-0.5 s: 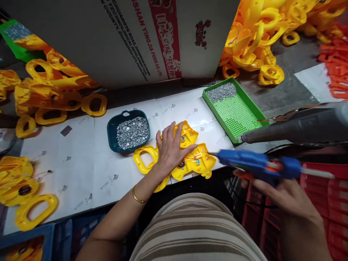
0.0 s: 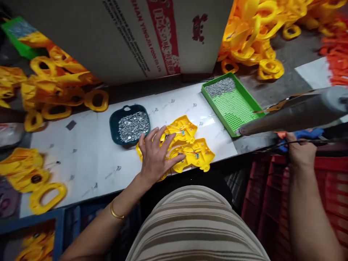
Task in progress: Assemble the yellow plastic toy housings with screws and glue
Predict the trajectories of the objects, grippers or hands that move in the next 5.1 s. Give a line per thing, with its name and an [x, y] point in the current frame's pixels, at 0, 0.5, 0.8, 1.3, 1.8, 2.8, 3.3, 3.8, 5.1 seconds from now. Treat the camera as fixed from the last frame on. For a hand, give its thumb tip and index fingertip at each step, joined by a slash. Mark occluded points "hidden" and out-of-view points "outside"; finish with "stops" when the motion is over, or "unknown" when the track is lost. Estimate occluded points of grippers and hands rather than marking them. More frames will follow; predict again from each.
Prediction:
blue hot glue gun: [298, 138] [272, 137] stops
yellow toy housing with ring handle: [186, 156] [185, 158] [183, 158] [180, 159] [181, 161] [184, 160] [185, 160] [184, 160] [183, 168]
left hand: [183, 155]/[175, 135] [181, 169]/[176, 156] [181, 169]/[178, 163] [181, 170]/[180, 168] [197, 155]/[199, 151] [201, 154]/[201, 155] [206, 153]/[204, 155] [206, 155]/[204, 158] [205, 158]/[204, 145]
right hand: [278, 135]/[287, 142] [294, 153]/[283, 141] [193, 164]/[190, 161] [183, 158]/[185, 160] [200, 154]/[199, 154] [218, 147]/[214, 144] [213, 156]/[208, 150] [210, 154]/[204, 149] [204, 156]/[201, 152]

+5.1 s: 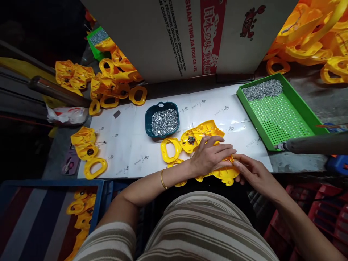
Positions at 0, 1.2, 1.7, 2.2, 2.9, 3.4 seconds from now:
yellow toy housing with ring handle: [207, 170] [207, 163] stops
left hand: [234, 167]/[234, 152] [213, 128]/[213, 129] [212, 131]/[212, 133] [215, 134]/[213, 137] [211, 130]/[210, 133] [213, 127]/[214, 116]
right hand: [234, 164]/[229, 159] [215, 124]/[215, 125] [226, 121]/[221, 119] [223, 134]/[217, 132] [212, 126]/[211, 130] [213, 124]/[208, 125]

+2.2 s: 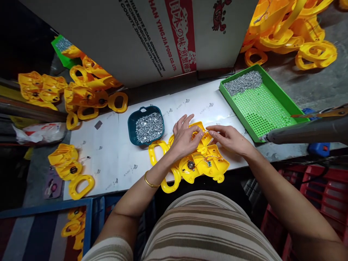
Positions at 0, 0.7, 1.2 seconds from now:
left hand: [202, 134]/[201, 137] [197, 130]/[197, 133] [198, 127]/[198, 116]
right hand: [209, 133]/[203, 131] [196, 127]/[197, 131] [197, 124]/[194, 126]

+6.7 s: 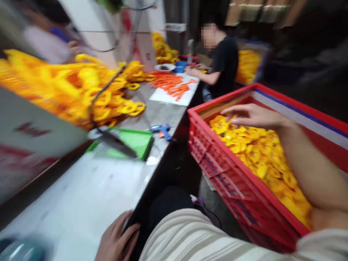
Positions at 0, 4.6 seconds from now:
right hand: [232, 124]/[224, 117] outside

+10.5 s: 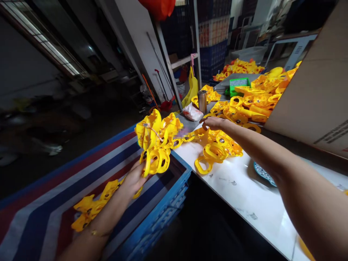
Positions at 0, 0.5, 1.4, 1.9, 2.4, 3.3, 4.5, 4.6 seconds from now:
bunch of yellow toy housings: [157, 139] [199, 137] [207, 140] [212, 137] [208, 139] stops
yellow toy housing with ring handle: hidden hidden [207, 149] [212, 145] [253, 179] [337, 228] outside outside
left hand: [155, 160]/[155, 154] [190, 154]/[191, 149] [203, 157]/[202, 147] [208, 159]/[204, 154] [244, 198]/[240, 190] [311, 247]/[301, 220] outside outside
right hand: [209, 125]/[206, 128] [259, 137]/[250, 136] [222, 167]/[224, 157] [231, 155]/[231, 149] [297, 217]/[281, 201] outside outside outside

